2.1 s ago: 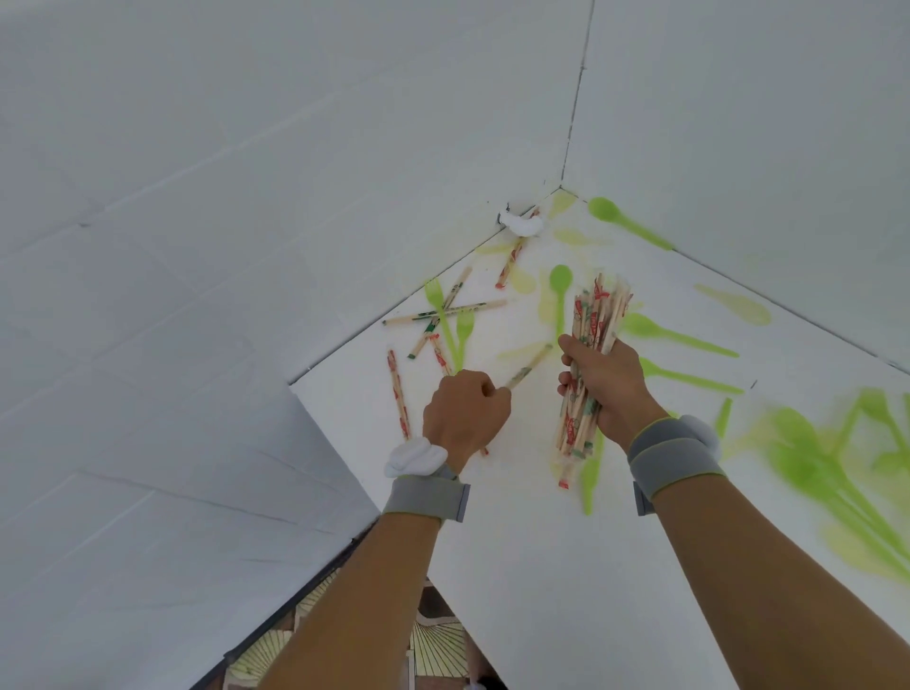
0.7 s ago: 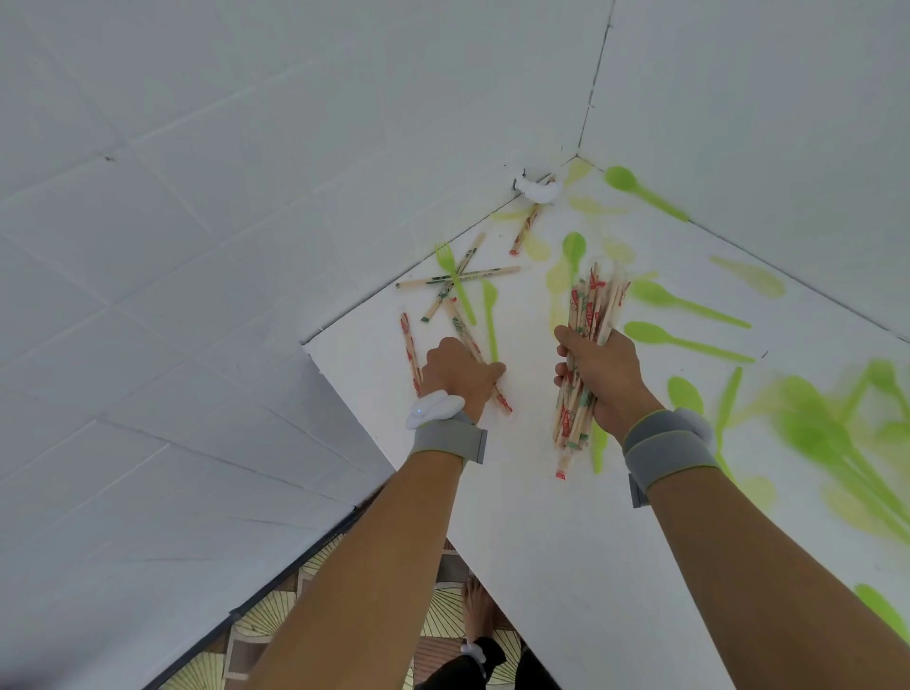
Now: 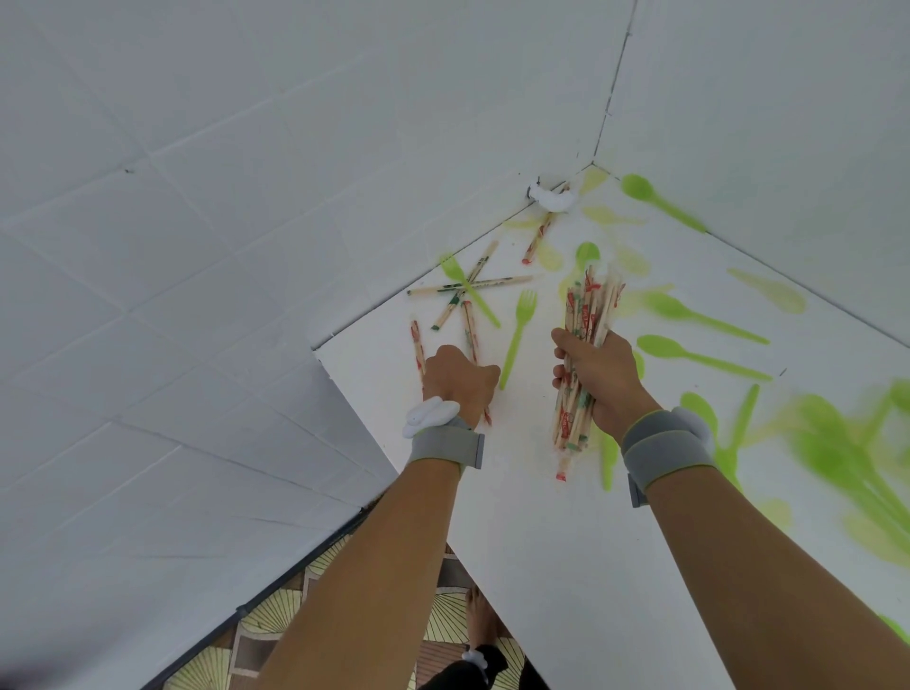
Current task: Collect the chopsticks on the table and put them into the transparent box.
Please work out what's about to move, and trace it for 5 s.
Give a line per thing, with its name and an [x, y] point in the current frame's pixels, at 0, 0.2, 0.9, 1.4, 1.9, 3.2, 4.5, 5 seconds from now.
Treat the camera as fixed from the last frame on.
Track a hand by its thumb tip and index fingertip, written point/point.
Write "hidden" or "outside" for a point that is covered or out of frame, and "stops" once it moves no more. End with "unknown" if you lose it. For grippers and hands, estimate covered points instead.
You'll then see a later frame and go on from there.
bundle of wrapped chopsticks: [583, 367] [578, 365] [554, 358] [524, 356] [549, 337] [582, 340] [561, 323] [583, 323]
red-printed wrapped chopsticks: [475, 356] [478, 336] [533, 357] hidden hidden hidden hidden hidden
red-printed wrapped chopsticks: [421, 361] [421, 361] [421, 361] [423, 362] [450, 266] [537, 302] hidden hidden
green-printed wrapped chopsticks: [465, 286] [465, 286] [465, 286] [465, 286] [465, 286] [465, 286] [479, 283] [537, 264]
left hand: [484, 377]/[468, 377] [490, 356]/[477, 368] [529, 366]/[530, 364] [422, 368]/[419, 378] [443, 283]/[435, 276] [538, 317]/[524, 345] [463, 296]/[459, 303] [500, 290]/[510, 297]
right hand: [556, 330]/[559, 332] [550, 328]/[552, 332] [531, 323]/[532, 331] [494, 321]/[505, 328] [522, 302]/[529, 310] [571, 302]/[572, 305] [539, 291]/[548, 296] [561, 293]/[576, 295]

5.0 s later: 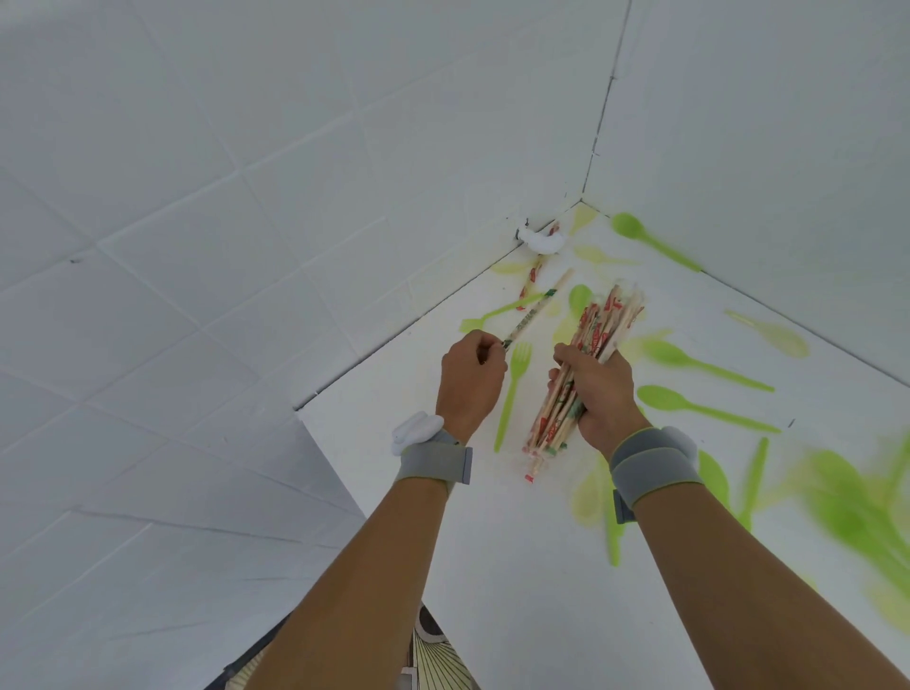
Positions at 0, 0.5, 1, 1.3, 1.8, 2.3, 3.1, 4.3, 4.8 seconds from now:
bundle of wrapped chopsticks: [580, 377] [616, 368] [622, 347] [624, 347] [626, 371] [638, 363] [635, 370] [659, 406] [571, 452]
green-printed wrapped chopsticks: [529, 317] [531, 263] [544, 254] [558, 265] [557, 284] [591, 306] [606, 289] hidden hidden
red-printed wrapped chopsticks: [539, 265] [539, 265] [546, 262] [562, 276] [577, 313] [583, 311] [595, 297] hidden hidden
left hand: [492, 346]/[503, 353] [510, 292]/[508, 302] [543, 287]/[527, 291] [558, 302]/[545, 305] [537, 306]/[531, 320] [570, 315]/[558, 321] [583, 312]/[581, 321] [622, 505]/[642, 407] unknown
right hand: [556, 348]/[571, 346] [591, 336]/[605, 334] [600, 317]/[610, 313] [604, 315]/[613, 313] [604, 339]/[614, 334] [615, 332]/[626, 330] [615, 337]/[622, 335] [617, 390]/[631, 383] [519, 469]/[528, 455]

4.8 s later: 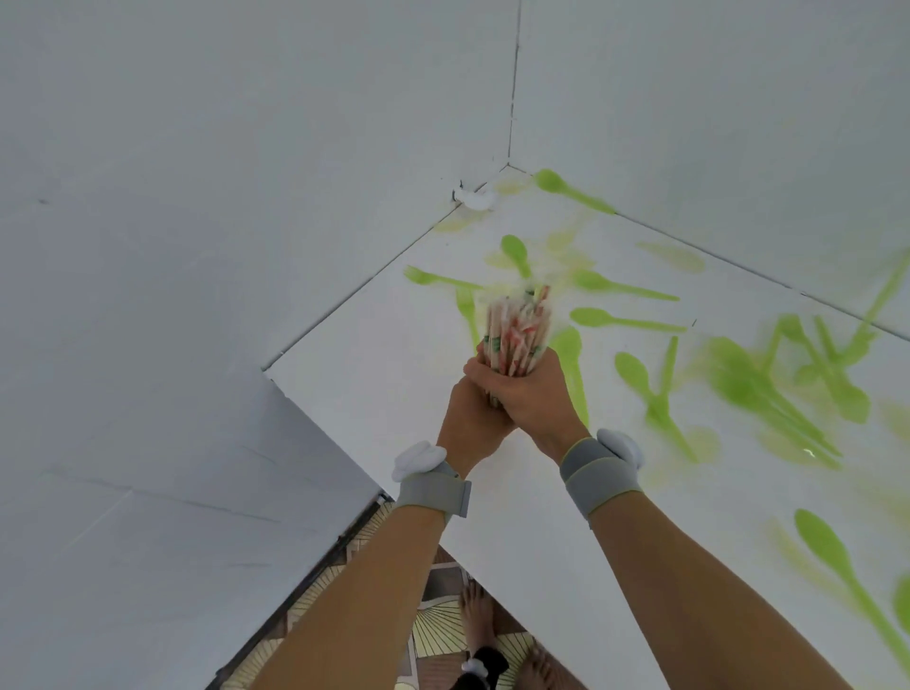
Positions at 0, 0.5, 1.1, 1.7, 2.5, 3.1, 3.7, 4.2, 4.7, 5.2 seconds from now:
bundle of wrapped chopsticks: [512, 349] [515, 339] [541, 364] [563, 354] [638, 374] outside outside outside outside outside
small bundle of wrapped chopsticks: hidden hidden hidden [501, 343] [578, 331] outside hidden outside outside outside
right hand: [471, 370]/[477, 357] [486, 350]/[497, 336] [549, 319]/[532, 328] [560, 317]/[548, 332] [642, 328]/[635, 343] outside unknown

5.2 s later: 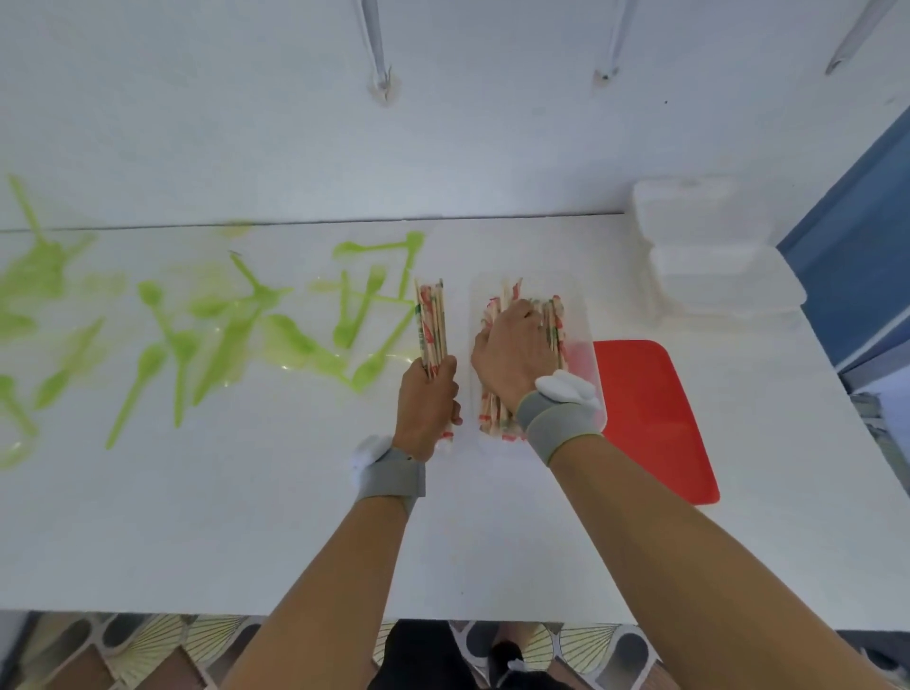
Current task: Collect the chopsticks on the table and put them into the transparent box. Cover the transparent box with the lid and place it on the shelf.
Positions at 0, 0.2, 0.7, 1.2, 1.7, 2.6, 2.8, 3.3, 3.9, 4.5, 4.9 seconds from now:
small bundle of wrapped chopsticks: [434, 359] [434, 358] [430, 362] [430, 344] [507, 318] hidden hidden hidden hidden hidden hidden
left hand: [449, 358]/[447, 372] [449, 357]/[447, 370] [446, 360]/[446, 371] [446, 344]/[446, 357] [508, 338]/[491, 345] [538, 353]/[544, 373] [542, 335]/[531, 351] [549, 347]/[536, 358] [539, 348]/[524, 366] [535, 359]/[521, 369] [597, 326]/[585, 346]
right hand: [487, 330]/[519, 314] [493, 330]/[525, 317] [480, 349]/[507, 304] [480, 363]/[494, 316] [625, 315]/[615, 300] [596, 402]/[613, 364] [595, 402]/[613, 363] [596, 402]/[614, 363] [597, 403]/[615, 364] [596, 402]/[613, 364] [605, 397]/[621, 359]

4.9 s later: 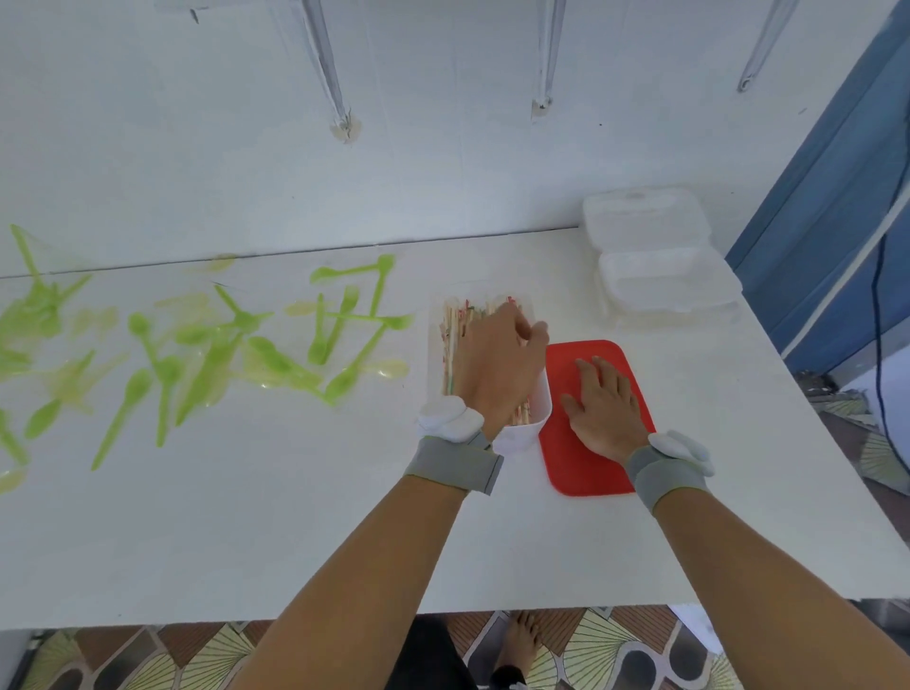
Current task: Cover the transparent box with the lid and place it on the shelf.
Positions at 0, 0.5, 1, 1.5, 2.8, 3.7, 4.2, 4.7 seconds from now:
red plastic lid: [594, 415] [597, 417] [627, 404] [566, 328] [485, 355] [489, 361] [492, 362] [486, 356]
transparent plastic box: [488, 367] [488, 367] [488, 367] [488, 367] [488, 367] hidden hidden [491, 440]
left hand: [539, 321]/[530, 341] [595, 477]/[562, 459] [622, 463]/[607, 463] [524, 388]/[534, 375] [435, 377]/[427, 398] [442, 279]/[443, 299] [439, 274]/[443, 303] [434, 346]/[432, 378]
right hand: [566, 394]/[581, 359] [627, 401]/[645, 393] [654, 376]/[659, 372] [626, 288]/[636, 298] [538, 329]/[539, 325] [525, 278]/[516, 286] [527, 277]/[514, 288] [536, 333]/[531, 359]

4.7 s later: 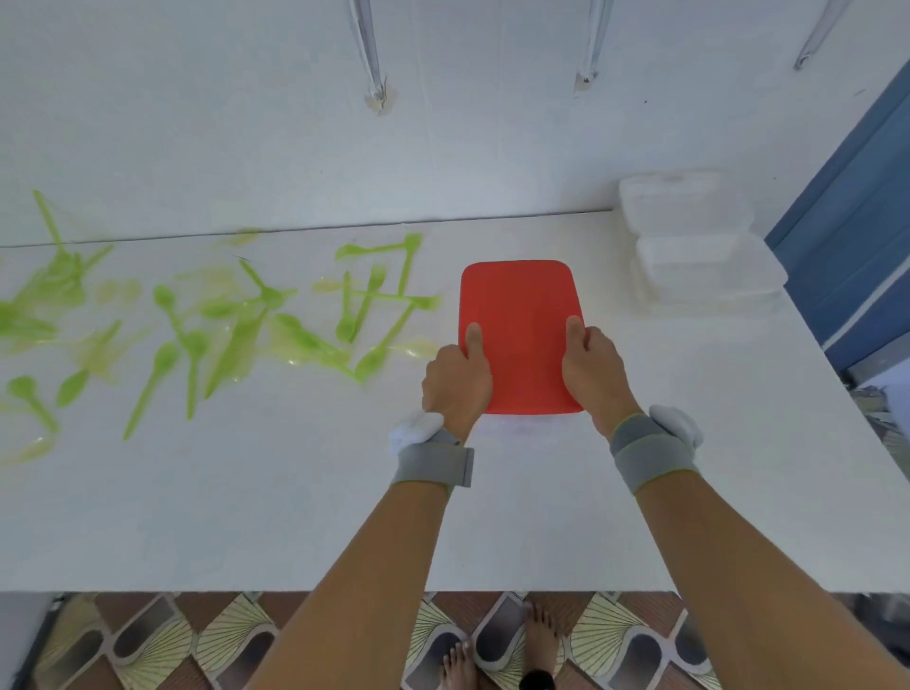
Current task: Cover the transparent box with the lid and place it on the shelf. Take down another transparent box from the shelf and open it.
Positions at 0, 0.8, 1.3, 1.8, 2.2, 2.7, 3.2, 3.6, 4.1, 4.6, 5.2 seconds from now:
red plastic lid: [520, 336] [519, 346] [518, 348] [518, 340] [516, 344] [628, 354] [709, 369] [700, 360] [728, 379] stops
transparent plastic box: [523, 421] [526, 418] [527, 416] [525, 417] [526, 418] [660, 452] [819, 491] [819, 477] hidden hidden [876, 535]
left hand: [470, 324]/[463, 358] [472, 252]/[478, 285] [469, 250]/[473, 280] [471, 299]/[479, 349] [473, 275]/[477, 329] [601, 292]/[598, 335] [738, 319]/[711, 357] [740, 316]/[706, 351] [617, 99]/[606, 109] outside outside
right hand: [574, 314]/[565, 341] [561, 257]/[553, 271] [562, 255]/[552, 272] [571, 298]/[565, 295] [572, 297]/[562, 297] [736, 325]/[709, 338] [870, 345]/[846, 370] [861, 337]/[840, 358] [878, 63]/[863, 57] outside outside

